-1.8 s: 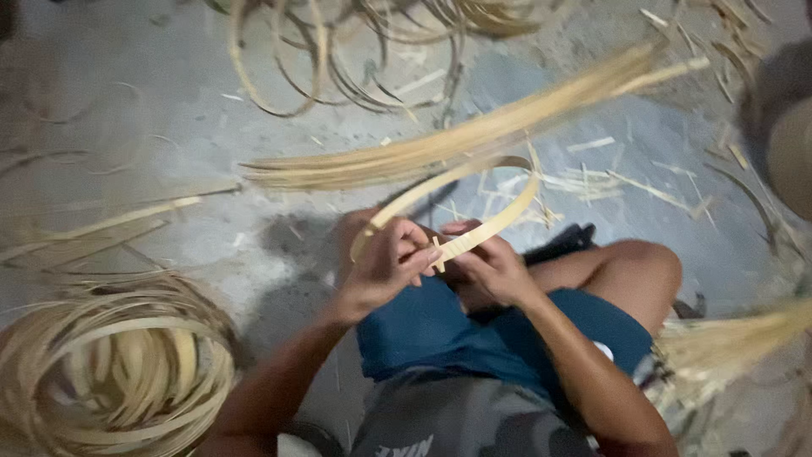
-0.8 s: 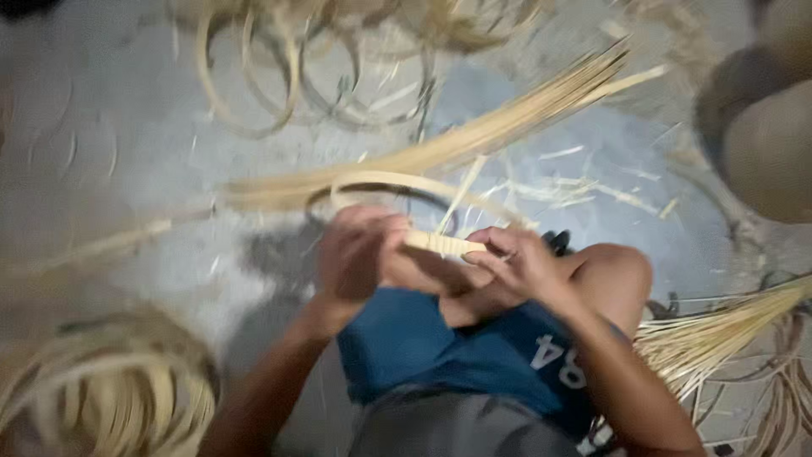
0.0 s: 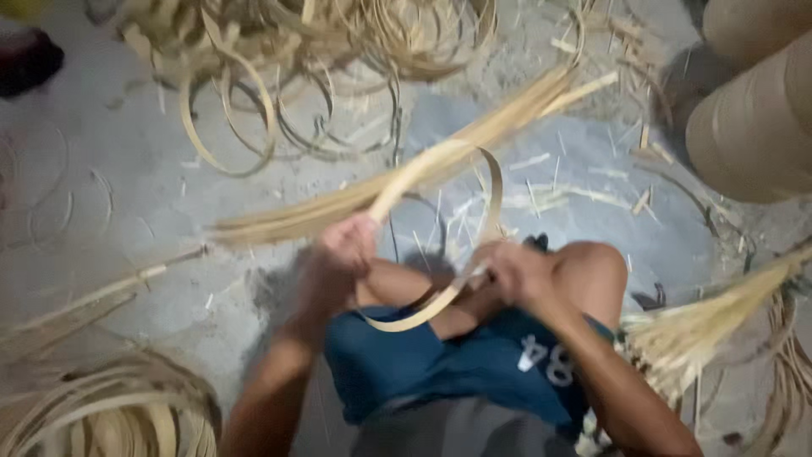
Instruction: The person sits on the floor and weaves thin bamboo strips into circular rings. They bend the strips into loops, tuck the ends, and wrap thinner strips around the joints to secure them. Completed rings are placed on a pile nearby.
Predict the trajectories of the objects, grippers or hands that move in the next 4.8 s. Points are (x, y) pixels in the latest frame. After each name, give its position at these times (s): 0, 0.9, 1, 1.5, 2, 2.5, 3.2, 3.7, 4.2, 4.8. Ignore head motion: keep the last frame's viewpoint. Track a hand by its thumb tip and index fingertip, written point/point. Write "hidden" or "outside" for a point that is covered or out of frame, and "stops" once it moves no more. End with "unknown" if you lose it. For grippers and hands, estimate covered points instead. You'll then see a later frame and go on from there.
bamboo ring: (429, 236) (420, 239) (441, 173) (470, 211) (473, 244) (422, 153) (404, 248) (421, 201) (454, 168) hidden
left hand: (368, 222)/(387, 223) (344, 171)/(334, 148) (323, 187)/(329, 163) (348, 207)/(348, 172) (364, 243)/(361, 205) (330, 219)/(309, 179) (406, 155)/(374, 152) (401, 114)/(381, 79) (365, 216)/(358, 189) (447, 244)/(492, 278)
right hand: (477, 243)/(477, 227) (523, 214)/(524, 184) (543, 205)/(550, 177) (484, 119)/(495, 91) (476, 133)/(489, 101) (530, 160)/(529, 129) (492, 207)/(481, 178) (516, 178)/(510, 150) (551, 180)/(549, 159) (586, 199)/(569, 190)

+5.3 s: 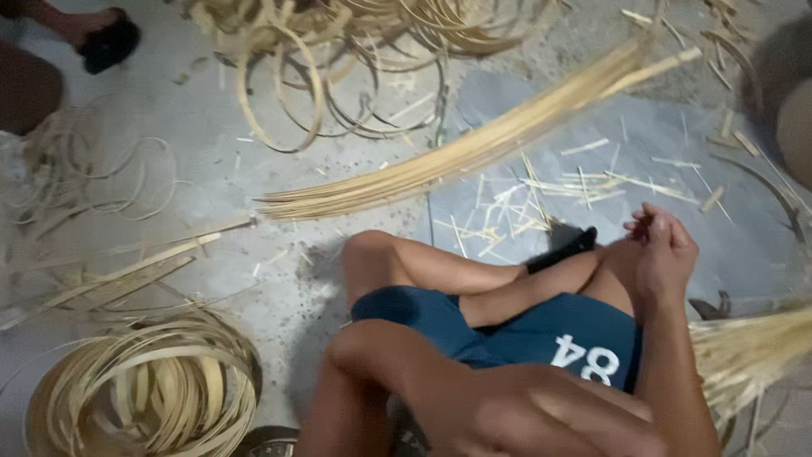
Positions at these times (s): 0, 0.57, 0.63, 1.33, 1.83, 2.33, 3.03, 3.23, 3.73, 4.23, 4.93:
wide flexible bamboo strip: hidden hidden hidden (449, 175) (508, 204) (504, 255) (504, 264) (483, 276) (523, 278) (533, 281) (538, 296)
right hand: (659, 219)/(644, 210) (659, 208)/(646, 200) (660, 206)/(647, 198) (692, 203)/(678, 194) (777, 193)/(747, 185) unknown

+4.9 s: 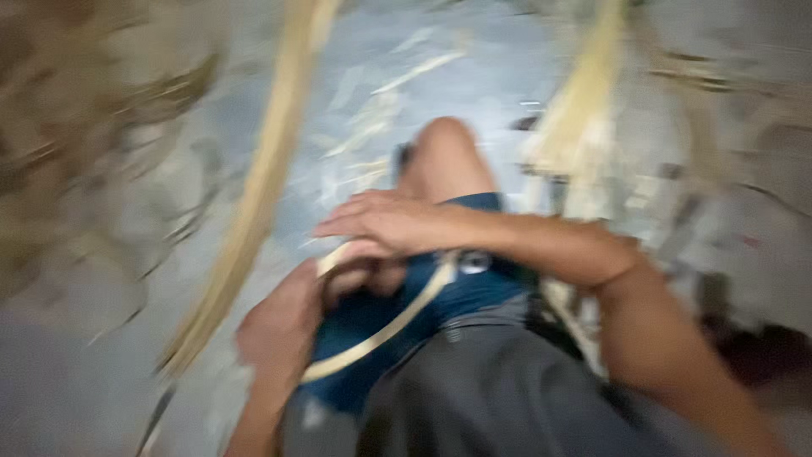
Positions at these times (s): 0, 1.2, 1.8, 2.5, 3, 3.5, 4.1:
wide flexible bamboo strip: (374, 308) (364, 299) (356, 309) (362, 306) (364, 302) (362, 296) (347, 309)
thin bamboo binding strip: hidden hidden (457, 343) (451, 362) (339, 264) (380, 362) (367, 323)
left hand: (318, 286)/(318, 270) (301, 296)/(294, 269) (333, 307)/(332, 277) (342, 310)/(337, 277) (334, 299)/(338, 278) (339, 303)/(342, 282) (330, 288)/(344, 284)
right hand: (361, 250)/(335, 230) (594, 148)/(594, 152) (396, 300)/(391, 289) (377, 304)/(361, 300) (344, 253)/(352, 249) (360, 310)/(344, 297) (378, 319)/(357, 317)

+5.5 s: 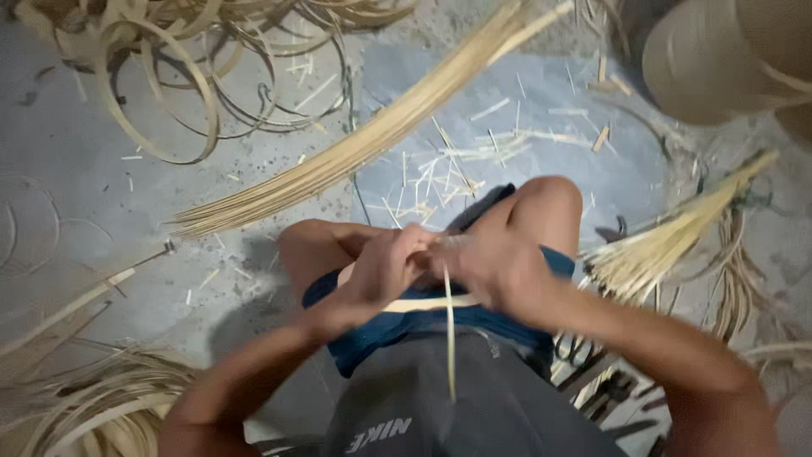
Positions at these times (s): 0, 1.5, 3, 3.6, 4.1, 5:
wide flexible bamboo strip: (434, 272) (450, 276) (361, 183) (355, 185) (367, 197) (350, 216)
thin bamboo binding strip: (450, 324) (401, 201) (354, 209) (349, 217) (353, 236) (356, 208)
left hand: (439, 265)/(434, 245) (428, 265)/(426, 247) (333, 213)/(335, 208) (330, 222)/(333, 220) (338, 230)/(333, 234) (361, 246)/(360, 250)
right hand: (441, 253)/(435, 249) (415, 224)/(421, 227) (359, 228)/(355, 210) (364, 238)/(356, 224) (368, 231)/(356, 220) (389, 212)/(377, 188)

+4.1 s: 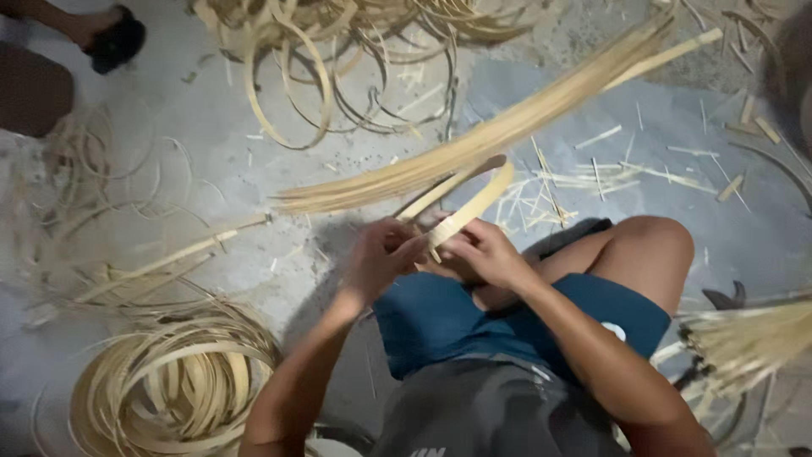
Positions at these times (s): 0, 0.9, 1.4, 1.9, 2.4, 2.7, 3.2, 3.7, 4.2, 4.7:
wide flexible bamboo strip: (453, 208) (407, 227) (419, 176) (467, 265) (425, 262) (446, 244) (665, 224) (640, 262) (507, 340) (534, 306)
thin bamboo binding strip: (434, 244) (441, 218) hidden hidden hidden hidden hidden hidden hidden hidden
left hand: (422, 236)/(416, 239) (440, 255)/(438, 258) (460, 189)/(477, 182) (398, 185)/(426, 175) (421, 131)/(406, 141) (406, 147)/(387, 108) (371, 141)/(376, 126) (402, 154)/(385, 118) (458, 146)/(436, 145) (411, 120)/(387, 53)
right hand: (448, 241)/(438, 229) (473, 226)/(464, 201) (521, 219)/(516, 200) (602, 158)/(603, 123) (537, 220)/(533, 184) (572, 183)/(573, 150) (608, 129)/(629, 88) (601, 146)/(588, 120) (527, 181)/(508, 149) (564, 138)/(556, 102)

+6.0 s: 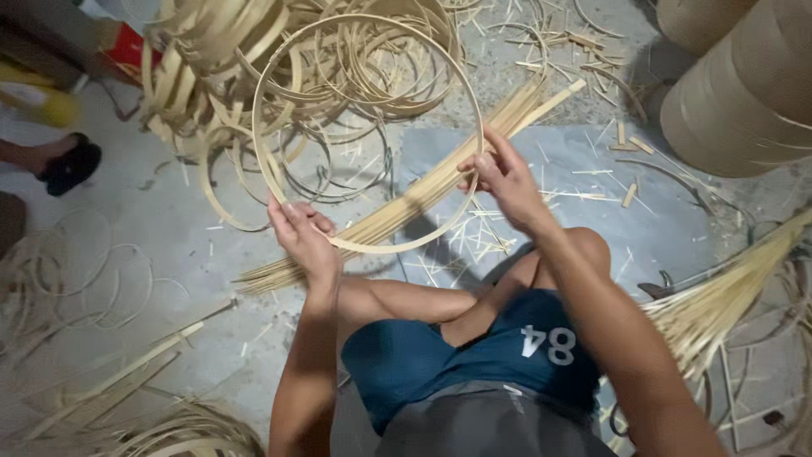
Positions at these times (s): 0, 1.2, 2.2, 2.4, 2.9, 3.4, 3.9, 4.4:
wide flexible bamboo strip: (368, 133) (301, 22) (306, 144) (306, 144) (306, 144) (306, 144) (303, 75) (331, 14)
left hand: (292, 206)/(278, 186) (329, 303)/(339, 291) (326, 322)/(341, 322) (298, 330)/(312, 325) (295, 282)/(310, 287) (364, 186)/(357, 183) (384, 141)/(367, 125) (398, 128)/(396, 113)
right hand: (484, 158)/(486, 125) (397, 110)/(394, 131) (474, 249)/(464, 249) (473, 248)/(463, 248) (507, 240)/(500, 232) (591, 224)/(579, 217) (569, 214)/(556, 208) (563, 217)/(551, 211)

